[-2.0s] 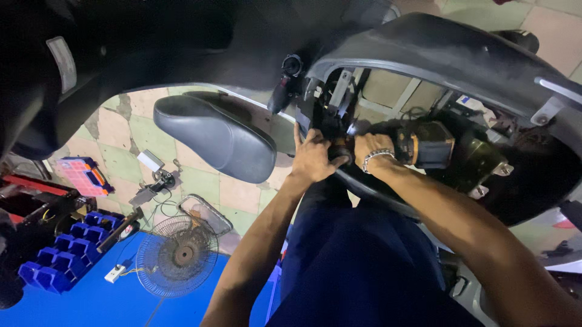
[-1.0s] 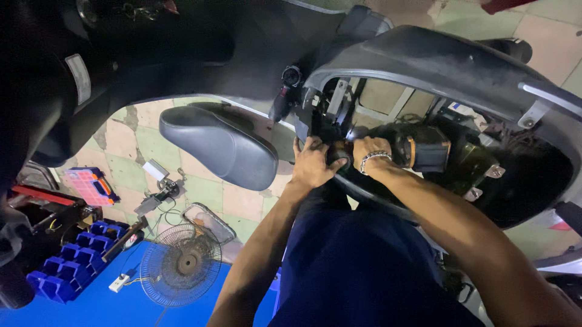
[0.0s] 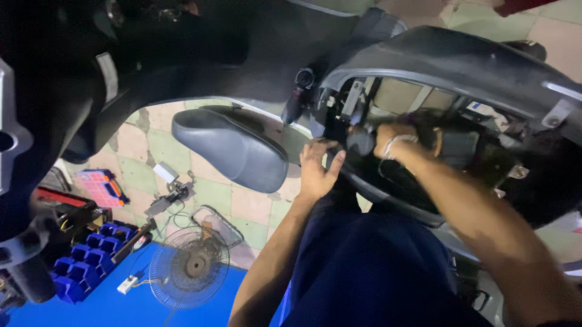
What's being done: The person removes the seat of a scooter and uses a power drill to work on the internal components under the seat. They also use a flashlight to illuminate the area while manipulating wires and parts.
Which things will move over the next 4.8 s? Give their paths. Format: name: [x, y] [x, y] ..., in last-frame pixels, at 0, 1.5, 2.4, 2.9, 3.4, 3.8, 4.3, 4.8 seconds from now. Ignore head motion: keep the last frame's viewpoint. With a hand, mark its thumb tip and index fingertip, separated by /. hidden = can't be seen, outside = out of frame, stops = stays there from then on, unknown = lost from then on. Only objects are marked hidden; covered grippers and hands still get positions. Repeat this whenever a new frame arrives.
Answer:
orange and black impact driver: [400, 144] [403, 250] [230, 88] [219, 95] [216, 89] stops
cross-shaped metal bracket: [412, 112] [412, 112] [412, 112] [412, 112] [412, 112] [412, 112] [395, 148] [396, 139]
left hand: [343, 155]/[337, 146] [368, 294]/[356, 259] [242, 109]/[231, 87] [250, 125]/[234, 105] [358, 120]/[352, 120] [351, 116]/[346, 118] [351, 136]/[342, 134] [359, 144]/[353, 141]
right hand: [382, 147]/[384, 138] [359, 252]/[366, 223] [219, 97]/[244, 80] [342, 168]/[358, 150] [365, 170]/[381, 137] [361, 167]/[379, 137] [396, 157]/[428, 129] [410, 137]/[419, 134]

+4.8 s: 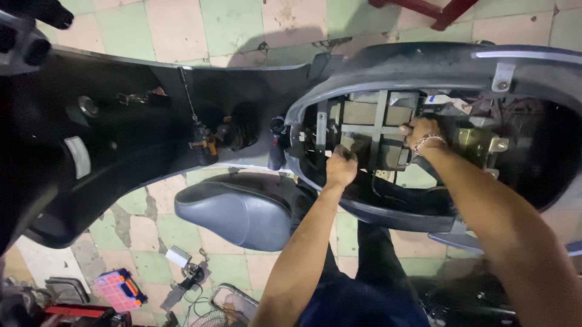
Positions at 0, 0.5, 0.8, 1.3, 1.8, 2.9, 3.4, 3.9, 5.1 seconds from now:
black and red cordless drill: [277, 142] [277, 142] [277, 142] [285, 134] [288, 190] [374, 103] [366, 99] [359, 93] [355, 87]
left hand: [355, 153]/[348, 152] [271, 142]/[274, 144] [274, 130]/[269, 130] [289, 138]/[285, 137] [289, 203]/[288, 191] [364, 153]/[360, 150] [364, 150]/[360, 148] [350, 107]/[340, 110] [379, 164]/[369, 162]
right hand: [402, 132]/[409, 127] [332, 156]/[342, 141] [312, 179]/[327, 168] [309, 182]/[325, 173] [316, 211]/[310, 186] [369, 112]/[379, 116] [368, 112]/[383, 110] [374, 93]/[374, 75] [372, 87]/[365, 64]

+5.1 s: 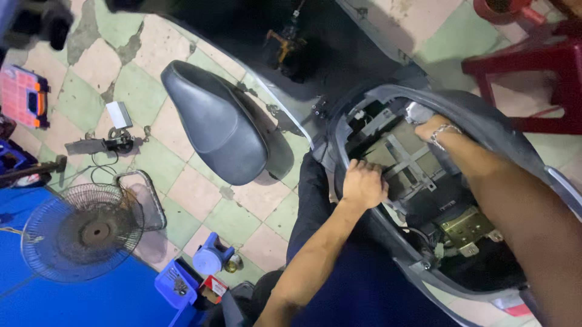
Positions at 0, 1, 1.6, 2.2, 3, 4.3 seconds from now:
black and red cordless drill: [421, 118] [433, 130] [429, 133] [435, 139] [438, 143] [350, 85]
left hand: [384, 182]/[377, 174] [383, 185]/[375, 179] [387, 186]/[377, 181] [442, 146]/[422, 133] [439, 142]/[424, 139] [345, 113]/[330, 100]
right hand: [415, 131]/[423, 113] [414, 141]/[435, 132] [407, 143]/[429, 131] [413, 142]/[425, 140] [412, 133]/[420, 137] [379, 175]/[392, 161]

